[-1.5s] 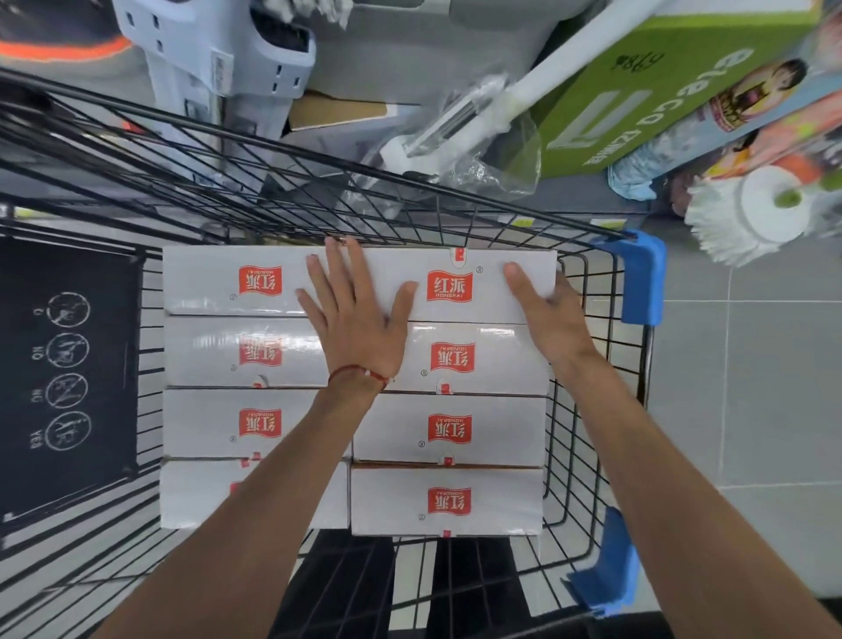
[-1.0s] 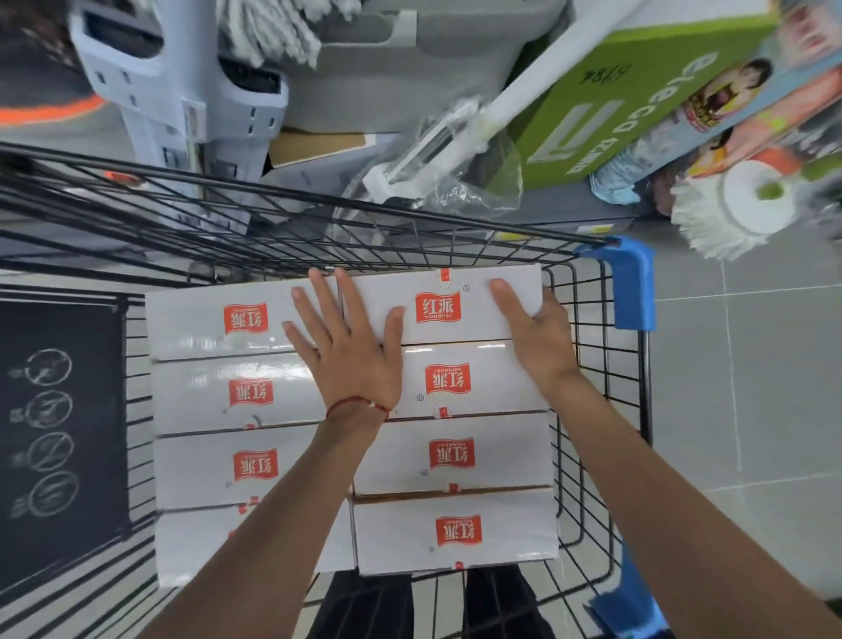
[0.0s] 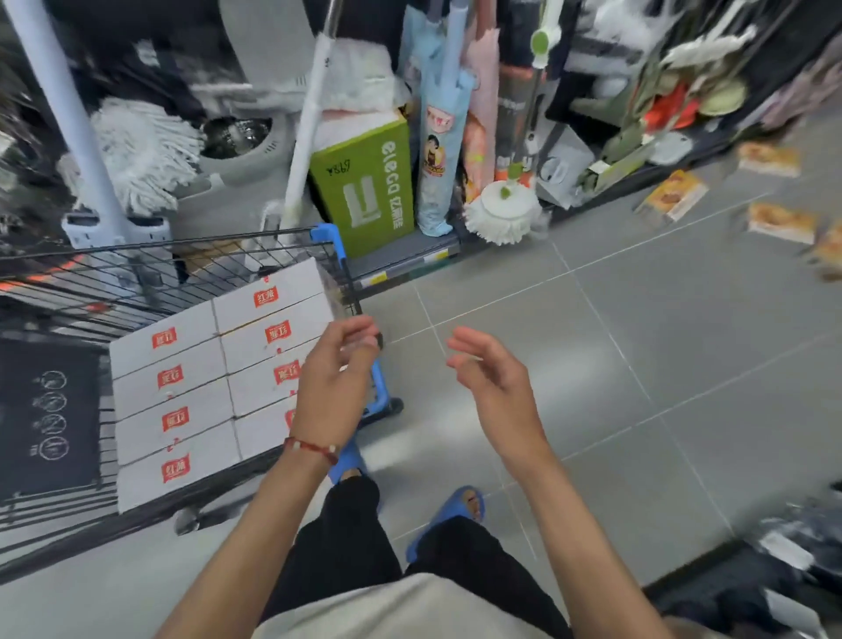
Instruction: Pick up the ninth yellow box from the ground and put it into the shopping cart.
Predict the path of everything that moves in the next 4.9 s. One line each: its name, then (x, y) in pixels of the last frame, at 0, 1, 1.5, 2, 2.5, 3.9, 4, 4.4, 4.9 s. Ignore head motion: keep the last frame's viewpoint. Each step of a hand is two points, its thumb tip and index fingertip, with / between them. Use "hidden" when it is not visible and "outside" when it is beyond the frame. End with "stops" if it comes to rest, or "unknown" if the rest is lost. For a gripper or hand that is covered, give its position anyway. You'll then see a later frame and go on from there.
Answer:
left hand: (371, 337)/(374, 321) outside outside outside outside outside outside outside outside/(826, 256)
right hand: (458, 359)/(452, 333) outside outside outside outside outside outside outside outside

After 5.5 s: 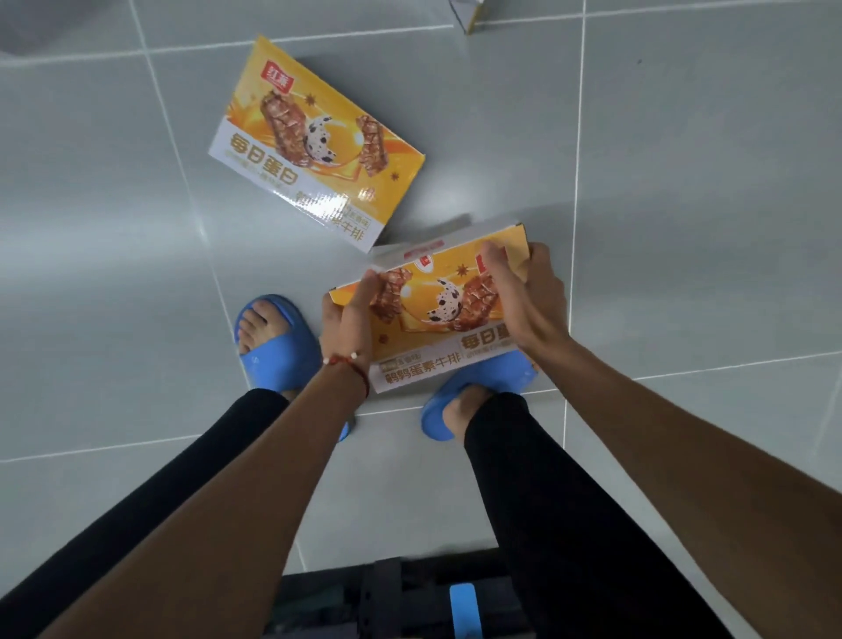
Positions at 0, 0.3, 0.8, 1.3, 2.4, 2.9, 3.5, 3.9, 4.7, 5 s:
yellow and white snack box: (437, 306) (421, 365) hidden hidden hidden hidden hidden hidden hidden hidden
left hand: (378, 265)/(366, 289) (321, 295)/(293, 305) unknown
right hand: (486, 243)/(505, 256) (512, 301)/(544, 329) unknown

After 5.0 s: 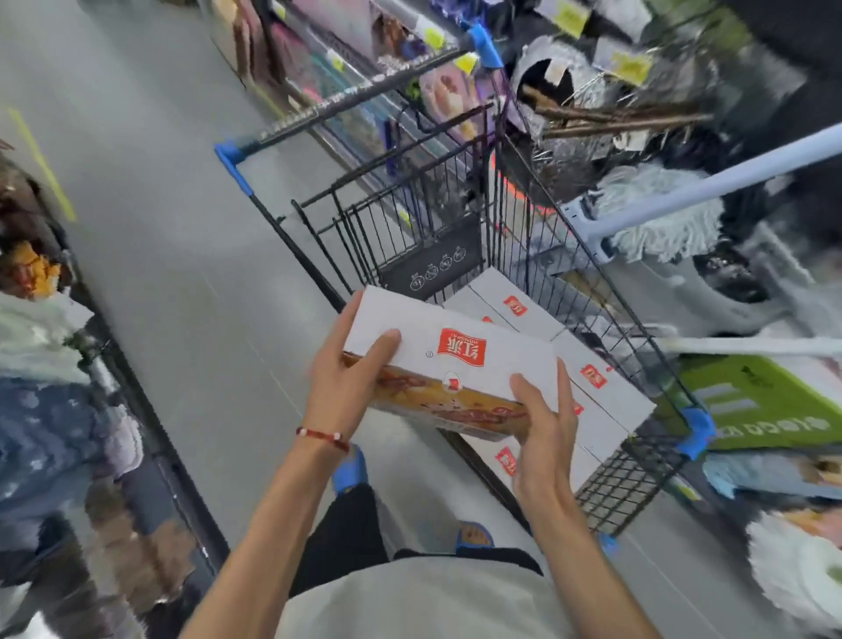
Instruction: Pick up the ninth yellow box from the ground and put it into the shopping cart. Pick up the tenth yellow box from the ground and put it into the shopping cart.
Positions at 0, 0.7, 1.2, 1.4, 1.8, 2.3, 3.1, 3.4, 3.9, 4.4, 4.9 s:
yellow and white snack box: (451, 366) (456, 310) (447, 340) (438, 343) (432, 347) (431, 345) (417, 335) (417, 335) hidden hidden hidden
left hand: (395, 331)/(369, 290) (427, 263)/(428, 234) (415, 303)/(420, 277) (409, 307)/(417, 283) (399, 313)/(415, 290) (409, 312)/(411, 297) (504, 451)/(524, 432) (596, 635)/(623, 634) outside outside outside
right hand: (510, 379)/(555, 352) (497, 332)/(541, 334) (473, 367)/(511, 364) (458, 374)/(496, 370) (445, 374)/(485, 371) (449, 367)/(482, 375) (534, 558)/(555, 548) outside outside outside outside

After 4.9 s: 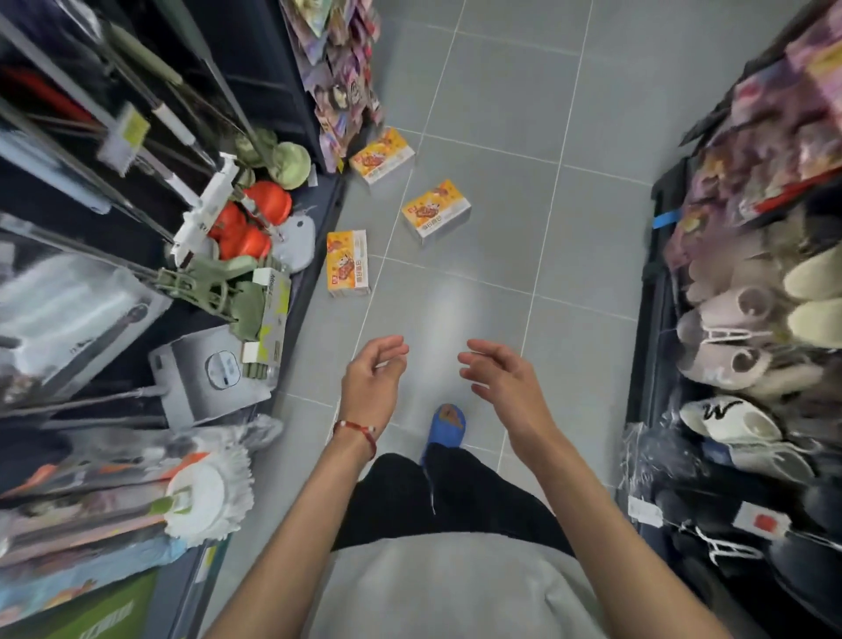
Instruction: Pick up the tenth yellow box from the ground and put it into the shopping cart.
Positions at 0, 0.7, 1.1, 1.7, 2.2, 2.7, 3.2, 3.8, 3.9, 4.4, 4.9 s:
yellow and white snack box: (435, 209) (435, 209) (435, 209) (435, 209) (435, 209) (436, 209) (436, 209) (433, 156) (428, 142) (410, 70) (419, 20)
left hand: (400, 362)/(404, 343) (396, 67)/(399, 62) (408, 41)/(410, 36) (433, 93)/(432, 91) (414, 175)/(415, 172) (404, 199)/(409, 214) (406, 197)/(410, 211) (398, 148)/(393, 156) (391, 134)/(383, 146) (367, 65)/(347, 76) (380, 25)/(352, 20)
right hand: (471, 365)/(465, 348) (456, 75)/(452, 71) (465, 30)/(462, 33) (475, 73)/(470, 77) (464, 154)/(461, 152) (444, 175)/(448, 188) (442, 180)/(446, 186) (436, 121)/(448, 124) (432, 106)/(446, 111) (423, 24)/(439, 34) outside

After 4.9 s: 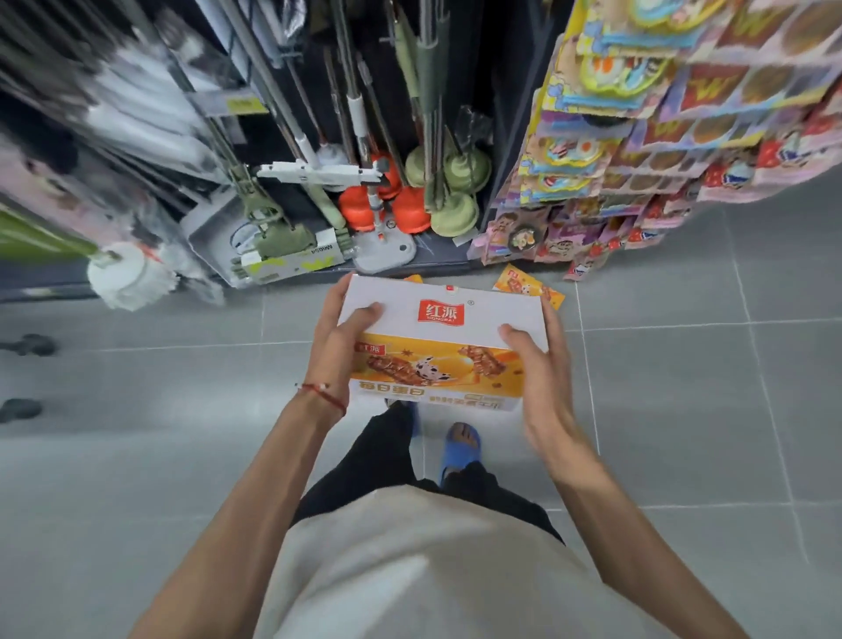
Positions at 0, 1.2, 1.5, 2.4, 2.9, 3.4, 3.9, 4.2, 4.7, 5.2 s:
yellow and white snack box: (438, 343) outside outside outside outside outside outside outside outside outside
left hand: (379, 307)/(366, 274) outside outside outside outside outside outside outside outside outside
right hand: (500, 327)/(534, 293) outside outside outside outside outside outside outside outside outside

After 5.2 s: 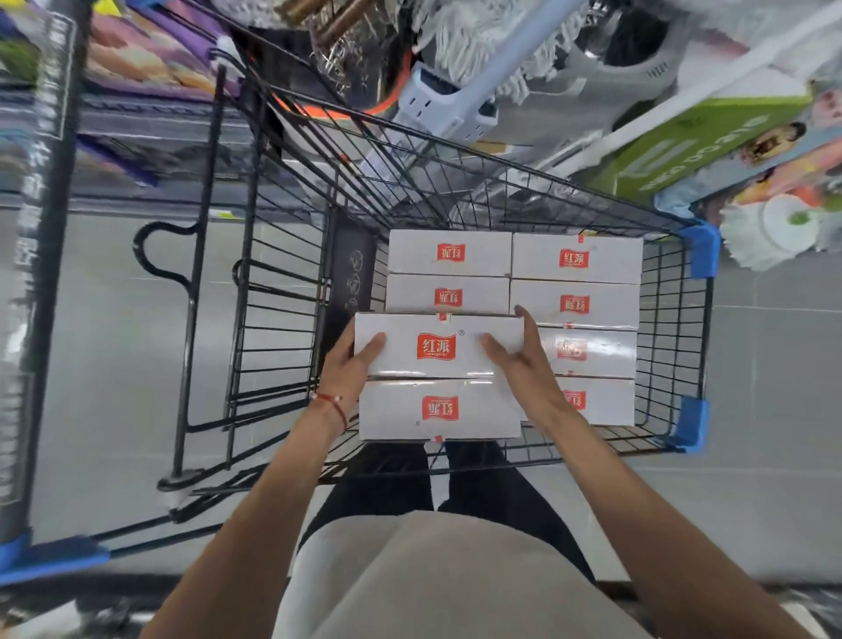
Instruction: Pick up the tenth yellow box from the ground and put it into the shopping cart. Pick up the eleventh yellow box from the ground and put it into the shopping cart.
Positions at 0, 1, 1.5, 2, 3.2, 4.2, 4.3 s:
left hand: (382, 338)/(375, 318) (391, 341)/(373, 322) (386, 357)/(367, 329) (546, 469)/(544, 433) outside outside outside
right hand: (484, 332)/(514, 303) (473, 341)/(514, 319) (512, 373)/(529, 351) (669, 526)/(676, 503) outside outside outside

